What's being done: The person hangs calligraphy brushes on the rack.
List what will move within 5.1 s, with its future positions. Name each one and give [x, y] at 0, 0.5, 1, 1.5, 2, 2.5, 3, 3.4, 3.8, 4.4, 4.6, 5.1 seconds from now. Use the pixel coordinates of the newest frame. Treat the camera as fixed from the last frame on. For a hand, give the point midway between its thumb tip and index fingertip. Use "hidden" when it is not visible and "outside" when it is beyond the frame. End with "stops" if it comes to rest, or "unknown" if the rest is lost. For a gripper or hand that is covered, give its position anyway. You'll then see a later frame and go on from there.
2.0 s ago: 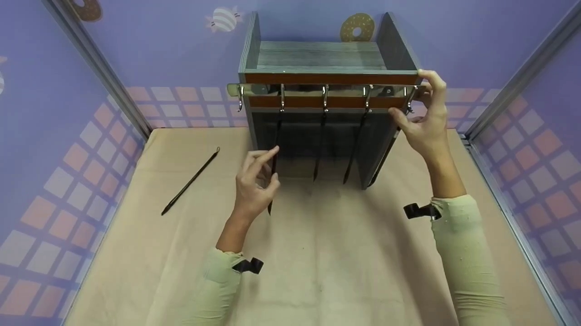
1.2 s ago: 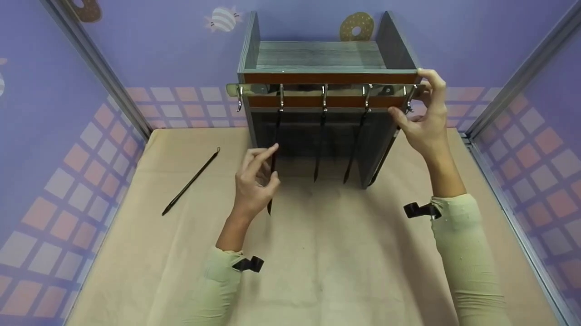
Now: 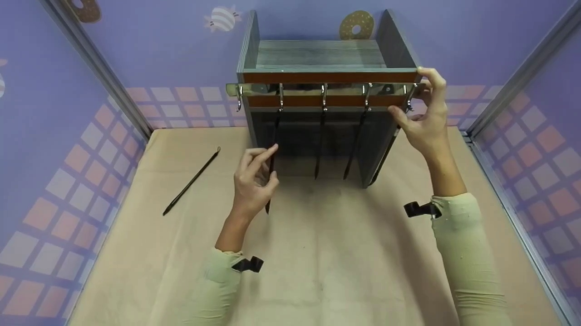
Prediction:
dark calligraphy brush: [272, 162] [270, 161] [270, 161] [269, 161] [272, 165] [278, 162] [284, 159] [282, 162] [283, 163] [282, 161] [284, 158] [282, 151]

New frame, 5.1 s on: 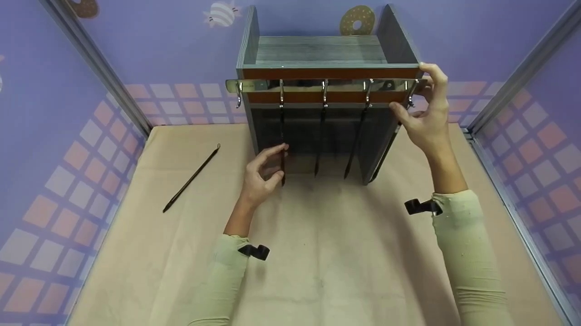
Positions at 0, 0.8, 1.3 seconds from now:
left hand: [280, 156] [250, 170] [229, 173]

